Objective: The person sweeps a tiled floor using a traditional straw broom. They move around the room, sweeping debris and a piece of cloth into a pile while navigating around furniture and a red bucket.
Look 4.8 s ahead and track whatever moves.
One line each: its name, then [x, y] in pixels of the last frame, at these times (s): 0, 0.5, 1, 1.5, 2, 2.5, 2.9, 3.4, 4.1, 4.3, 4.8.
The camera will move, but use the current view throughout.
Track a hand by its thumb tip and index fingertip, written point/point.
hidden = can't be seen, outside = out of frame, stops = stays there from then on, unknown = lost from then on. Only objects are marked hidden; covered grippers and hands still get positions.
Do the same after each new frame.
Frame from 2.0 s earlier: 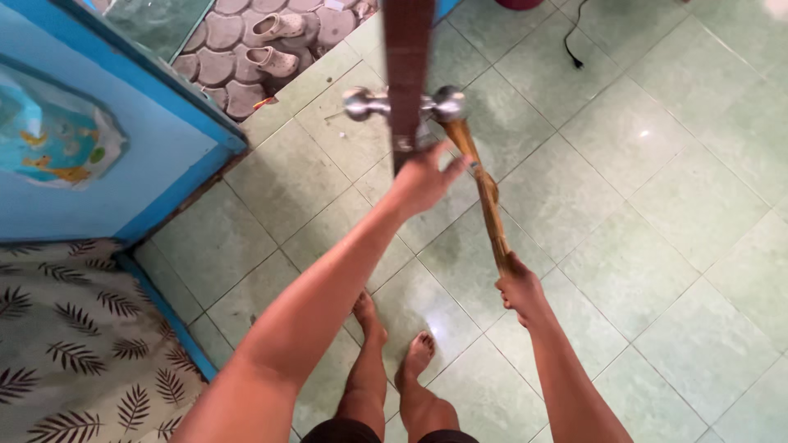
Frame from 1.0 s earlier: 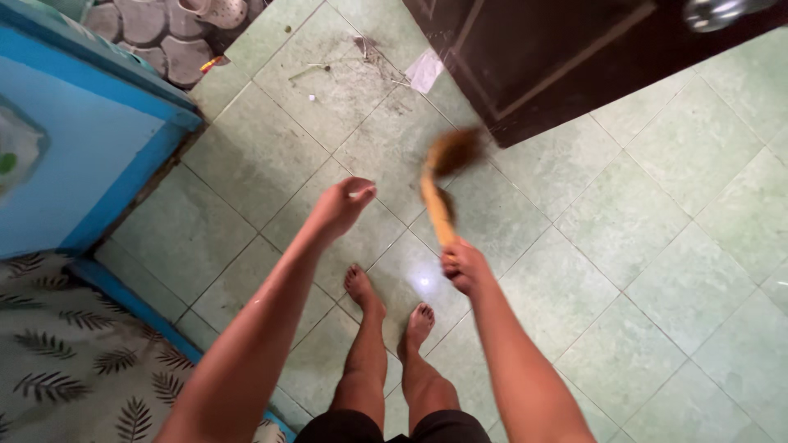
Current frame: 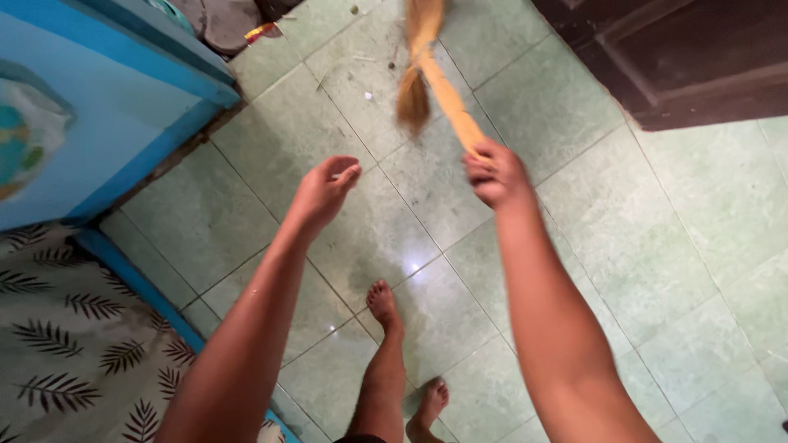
straw broom: [431, 68] [518, 200] [442, 66] [432, 216] [428, 63] [441, 47] outside [363, 235] [319, 37] [278, 134] outside
pile of dust and twigs: [376, 62] [376, 62] [370, 44] outside outside outside outside outside outside outside outside
left hand: [356, 170]/[354, 164] [373, 155]/[367, 144] [350, 189]/[342, 177] [341, 189]/[333, 178] [291, 188]/[284, 177] [315, 142]/[305, 134] [315, 105]/[303, 101] [265, 126]/[255, 124] [259, 131]/[232, 109] [248, 108]/[223, 86] [218, 62]/[209, 41]
right hand: [476, 144]/[476, 142] [543, 273]/[540, 259] [511, 160]/[502, 158] [467, 268]/[464, 268] [503, 179]/[497, 162] [460, 78]/[469, 80] [526, 57]/[510, 15] [452, 242]/[427, 233] [479, 109]/[454, 80] [415, 160]/[390, 153] outside

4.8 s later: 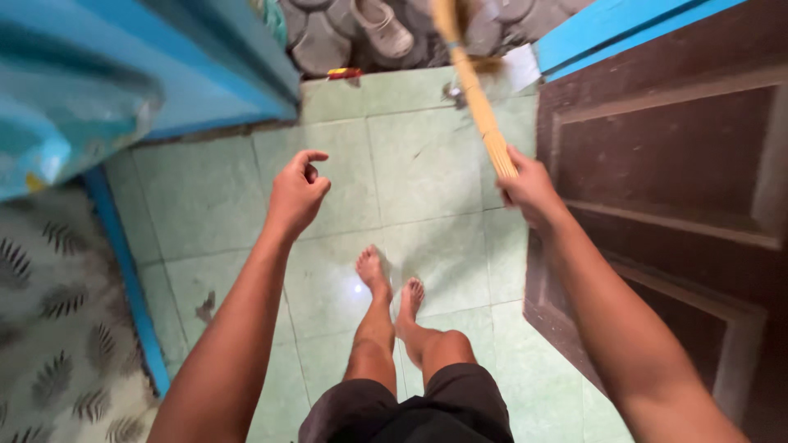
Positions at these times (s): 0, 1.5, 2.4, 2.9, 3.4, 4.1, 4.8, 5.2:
straw broom: [467, 76] [519, 74] [520, 59] [543, 107] outside [491, 12] [404, 221] [431, 98]
left hand: [322, 182]/[322, 159] [472, 94]/[475, 75] outside outside outside [417, 24]/[422, 0] [383, 91]/[374, 53] [350, 105]/[343, 73]
right hand: [498, 183]/[496, 146] [520, 137]/[520, 129] [479, 100]/[492, 85] [486, 180]/[509, 177] [493, 119]/[501, 112] [471, 112]/[474, 104] [388, 257]/[389, 254] [393, 230]/[407, 212]

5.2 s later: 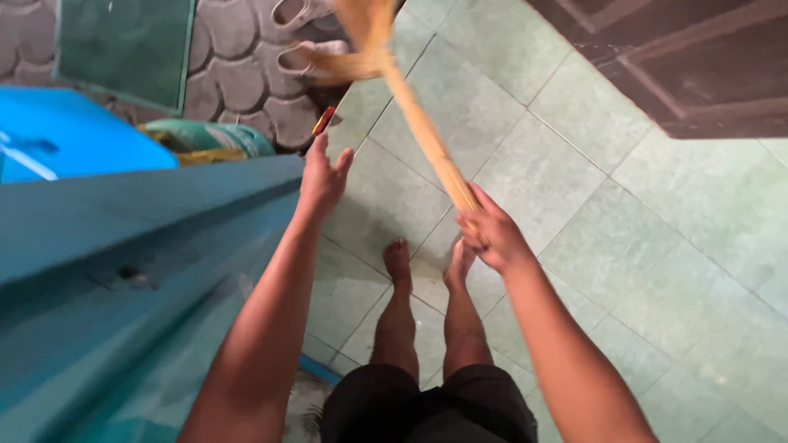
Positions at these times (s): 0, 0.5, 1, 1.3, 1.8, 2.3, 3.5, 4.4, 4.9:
straw broom: [399, 86] [475, 190] [497, 133] [481, 177] [567, 268] [624, 228] [617, 288] [473, 414] outside
left hand: [350, 153]/[322, 134] [392, 172]/[371, 148] [480, 210]/[459, 189] [468, 234]/[448, 219] [507, 226]/[484, 195] [636, 224]/[621, 186] [698, 278]/[708, 250] [639, 385]/[650, 368] [622, 405]/[631, 395]
right hand: [468, 214]/[465, 186] [452, 240]/[457, 231] [488, 299]/[495, 257] [499, 316]/[500, 271] [584, 342]/[577, 342] [603, 349]/[597, 313] [566, 327]/[567, 324] [451, 402]/[453, 404] [455, 387]/[444, 394]

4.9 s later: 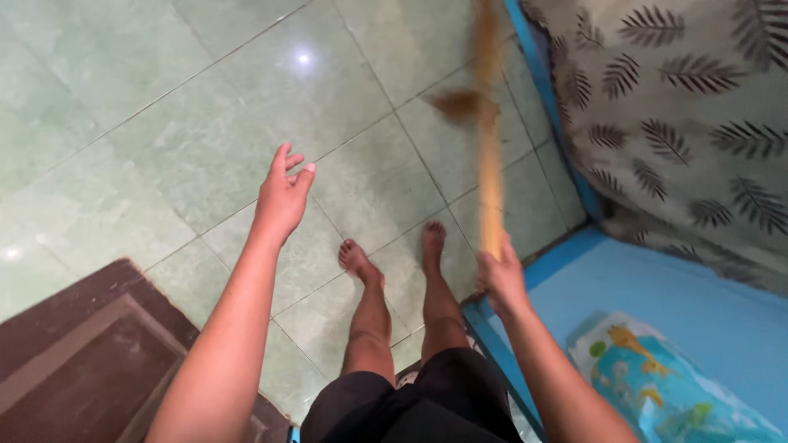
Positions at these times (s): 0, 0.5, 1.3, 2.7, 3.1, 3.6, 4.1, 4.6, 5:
straw broom: [489, 129] [458, 171] [423, 108] outside outside outside outside outside outside
left hand: [312, 167]/[285, 144] [359, 160]/[336, 134] [357, 124]/[339, 102] [237, 14]/outside outside outside outside outside outside
right hand: [479, 254]/[489, 228] [474, 251]/[476, 235] [445, 189]/[445, 173] outside outside outside outside outside outside

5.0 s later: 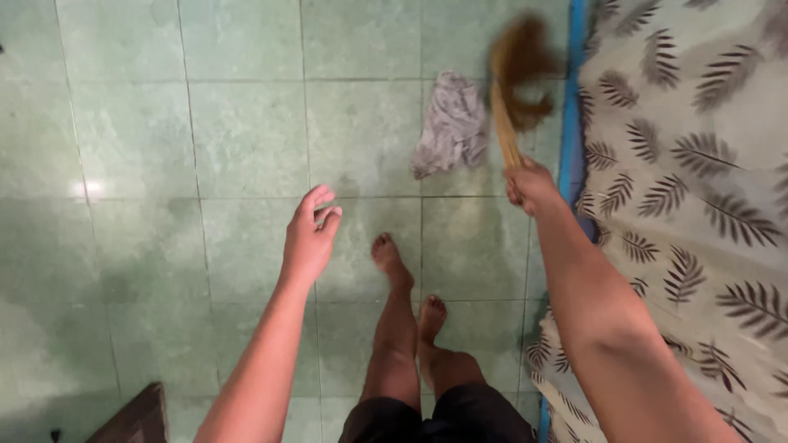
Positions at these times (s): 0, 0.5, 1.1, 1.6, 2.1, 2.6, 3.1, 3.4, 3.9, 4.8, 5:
straw broom: [501, 105] [292, 97] [311, 117] [382, 5] [484, 185] [584, 67] outside outside outside outside outside
crumpled gray cloth: [452, 126] [452, 126] [452, 126] [452, 126] [480, 190] [485, 182] stops
left hand: [337, 210]/[324, 188] [291, 155]/[278, 134] [284, 119]/[271, 101] [286, 103]/[270, 83] [348, 104]/[338, 84] [373, 82]/[361, 61] [370, 30]/[359, 15] outside outside outside outside
right hand: [506, 173]/[507, 165] [400, 196]/[397, 170] [382, 184]/[379, 172] [436, 113]/[443, 92] [546, 254]/[545, 241] [573, 169]/[577, 169] [480, 86]/[469, 79] [626, 36]/[629, 21] [454, 28]/[447, 18] outside outside

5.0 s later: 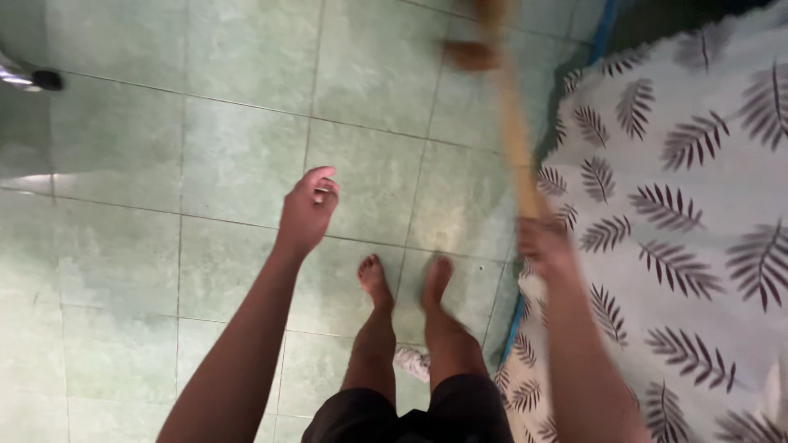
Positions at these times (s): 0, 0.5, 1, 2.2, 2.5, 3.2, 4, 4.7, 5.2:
straw broom: [508, 92] [395, 85] outside [162, 122] outside [123, 18] outside outside outside
left hand: [333, 192]/[330, 170] [357, 138]/[351, 119] [356, 94]/[346, 78] [155, 128]/[146, 122] [124, 148]/[113, 141] [180, 42]/[163, 42] outside [69, 50]/[53, 72] [125, 91]/[112, 114]
right hand: [521, 221]/[522, 219] [446, 170]/[445, 157] [615, 59]/[610, 45] [261, 126]/[257, 123] [236, 4]/outside outside outside outside [32, 3]/outside

